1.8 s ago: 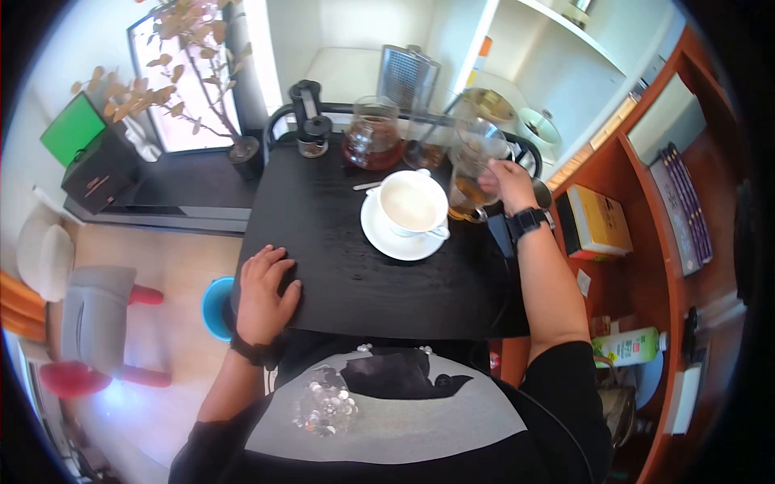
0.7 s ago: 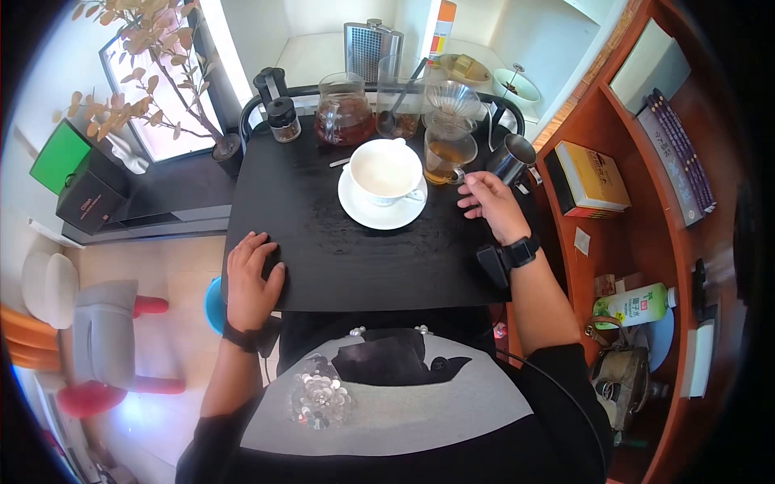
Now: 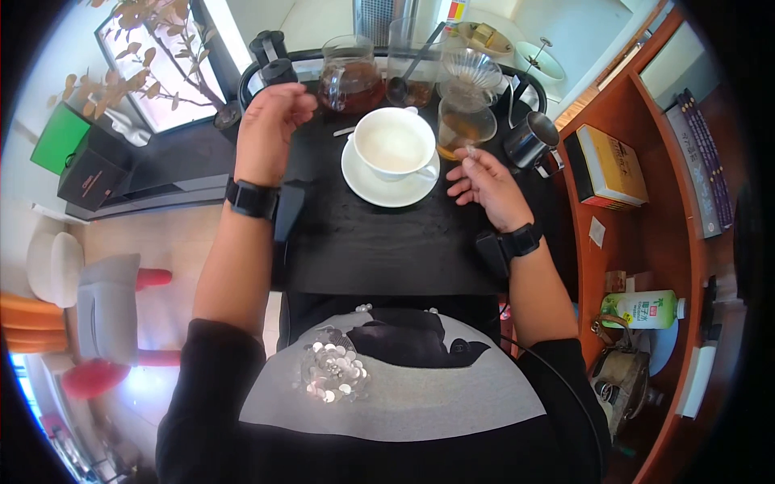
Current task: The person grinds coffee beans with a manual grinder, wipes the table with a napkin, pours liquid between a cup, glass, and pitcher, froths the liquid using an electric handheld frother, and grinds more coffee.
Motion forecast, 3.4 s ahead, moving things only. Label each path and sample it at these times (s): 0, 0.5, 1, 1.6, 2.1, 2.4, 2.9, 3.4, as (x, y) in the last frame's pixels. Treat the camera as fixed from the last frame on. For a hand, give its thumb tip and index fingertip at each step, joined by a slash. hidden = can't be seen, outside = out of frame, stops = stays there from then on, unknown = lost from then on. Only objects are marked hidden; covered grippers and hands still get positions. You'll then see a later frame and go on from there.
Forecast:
clear glass pitcher with handle: (465, 131) (468, 133) (471, 136) (476, 92) (455, 101) (450, 106) (444, 110) (443, 112)
left hand: (294, 98)/(308, 94) (292, 108)/(302, 112) stops
right hand: (468, 159)/(457, 157) (474, 159)/(462, 162) (493, 155)/(479, 169) (507, 102)/(497, 125) (478, 117)/(475, 130) (472, 123)/(473, 133) (466, 129)/(469, 131) (466, 131)/(469, 129)

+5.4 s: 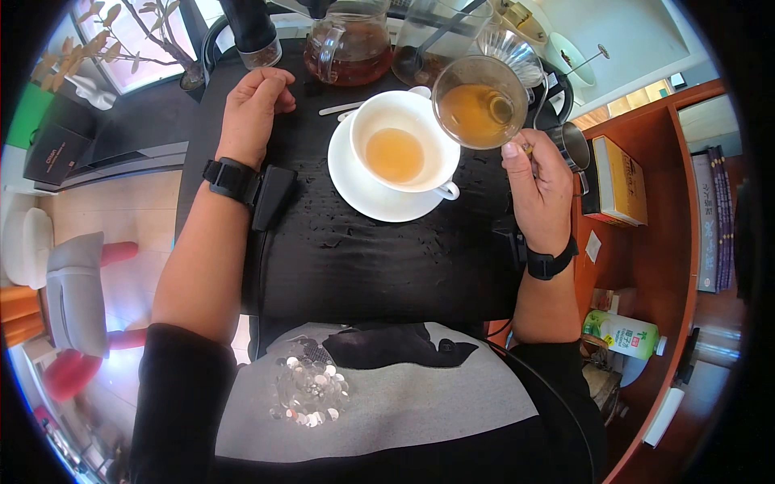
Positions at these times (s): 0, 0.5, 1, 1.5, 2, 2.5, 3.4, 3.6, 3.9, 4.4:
clear glass pitcher with handle: (480, 103) (480, 103) (480, 104) (482, 103) (483, 103) (466, 116) (531, 138) (541, 145) (546, 148) (538, 138)
white ceramic cup: (403, 142) (403, 142) (403, 142) (403, 142) (403, 142) (403, 142) (372, 151) (352, 128) (368, 131) (380, 151)

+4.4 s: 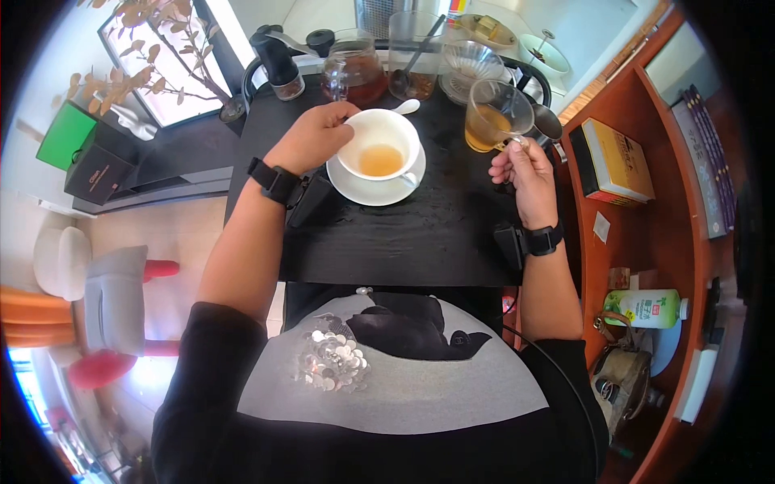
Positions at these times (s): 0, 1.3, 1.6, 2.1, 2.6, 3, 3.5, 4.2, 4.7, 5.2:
clear glass pitcher with handle: (496, 116) (419, 90) (427, 88) (424, 82) (418, 75) (406, 90) (409, 83) (475, 115) (473, 119) (467, 112)
white ceramic cup: (378, 145) (404, 150) stops
left hand: (348, 130)/(361, 125) (327, 130)/(340, 130) (302, 109)/(311, 106) (291, 103)/(299, 100) (289, 103)/(298, 99) (291, 103)/(299, 99) (290, 102)/(300, 99) (330, 127)/(337, 123) (341, 132)/(355, 125) (333, 134)/(340, 123)
right hand: (515, 142)/(504, 150) (460, 116)/(463, 116) (468, 117)/(474, 114) (466, 110)/(473, 105) (461, 106)/(471, 96) (451, 115)/(454, 102) (460, 105)/(459, 91) (496, 138)/(488, 142) (487, 146)/(482, 141) (535, 153)/(534, 146)

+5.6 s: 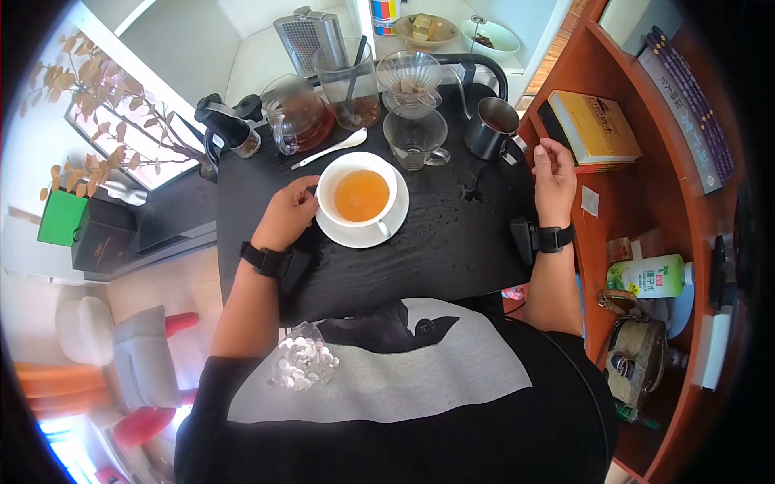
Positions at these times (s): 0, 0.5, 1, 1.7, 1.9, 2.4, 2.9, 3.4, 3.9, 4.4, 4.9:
black handheld electric frother: (469, 70) (469, 70) (469, 70) (469, 70) (469, 70) (469, 70) (469, 69) (466, 60) (358, 217) (332, 193) (370, 179)
left hand: (315, 200)/(321, 183) (275, 202)/(279, 185) (250, 206)/(257, 196) (254, 206)/(260, 196) (274, 196)/(276, 183) (267, 189)/(268, 184) (225, 246)/(230, 237) (239, 214)/(244, 198) (351, 177)/(354, 153) (300, 155)/(305, 157) (303, 218)/(324, 216)
right hand: (539, 149)/(540, 144) (442, 163)/(442, 155) (462, 145)/(462, 132) (514, 148)/(516, 139) (528, 147)/(533, 134) (554, 134)/(549, 127) (471, 45)/(474, 46) (489, 8)/(481, 11) (320, 136)/(312, 130) (343, 203)/(330, 145) (414, 175)/(426, 126)

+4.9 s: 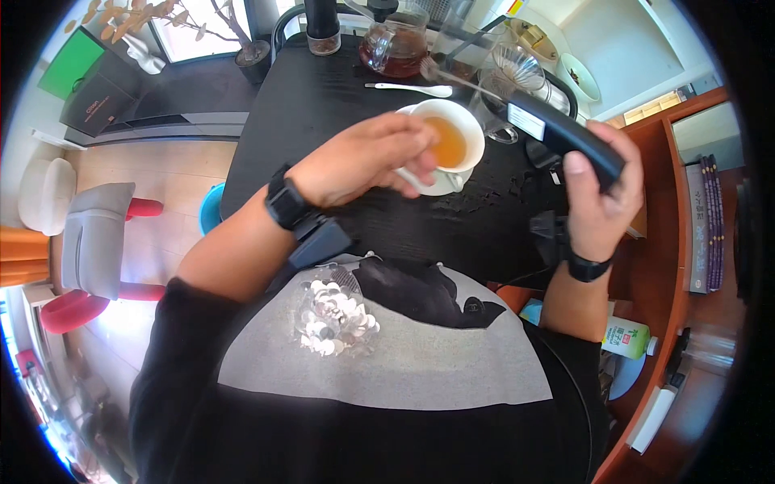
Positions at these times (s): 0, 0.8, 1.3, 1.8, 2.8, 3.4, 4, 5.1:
black handheld electric frother: (557, 134) (501, 94) (499, 93) (496, 99) (497, 109) (500, 102) (502, 91) (511, 99)
left hand: (417, 130)/(431, 140) (305, 106)/(315, 106) (303, 107)/(313, 107) (301, 106)/(311, 107) (298, 105)/(310, 107) stops
right hand: (566, 152)/(591, 125) (488, 94)/(496, 78) (489, 96)/(498, 82) (488, 96)/(497, 83) (492, 93)/(500, 83) (495, 94)/(505, 85) (503, 100)/(520, 82) (506, 94)/(516, 90)

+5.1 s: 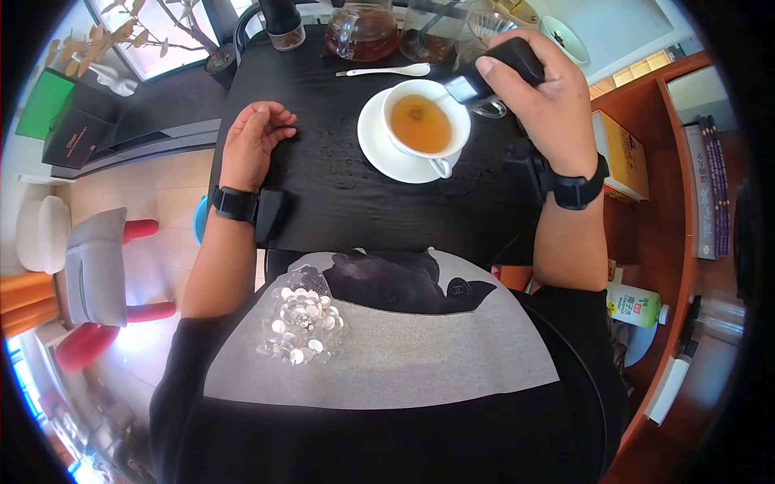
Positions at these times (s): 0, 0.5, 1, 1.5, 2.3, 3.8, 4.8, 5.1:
black handheld electric frother: (493, 71) (489, 79) (485, 89) (487, 87) (489, 88) (492, 85) (544, 166) (527, 169)
right hand: (485, 67)/(497, 61) (485, 70)/(494, 59) (480, 77)/(489, 67) (482, 72)/(491, 61) (485, 79)/(494, 65) (491, 72)/(501, 63) (558, 171)/(555, 163) (544, 174)/(544, 168)

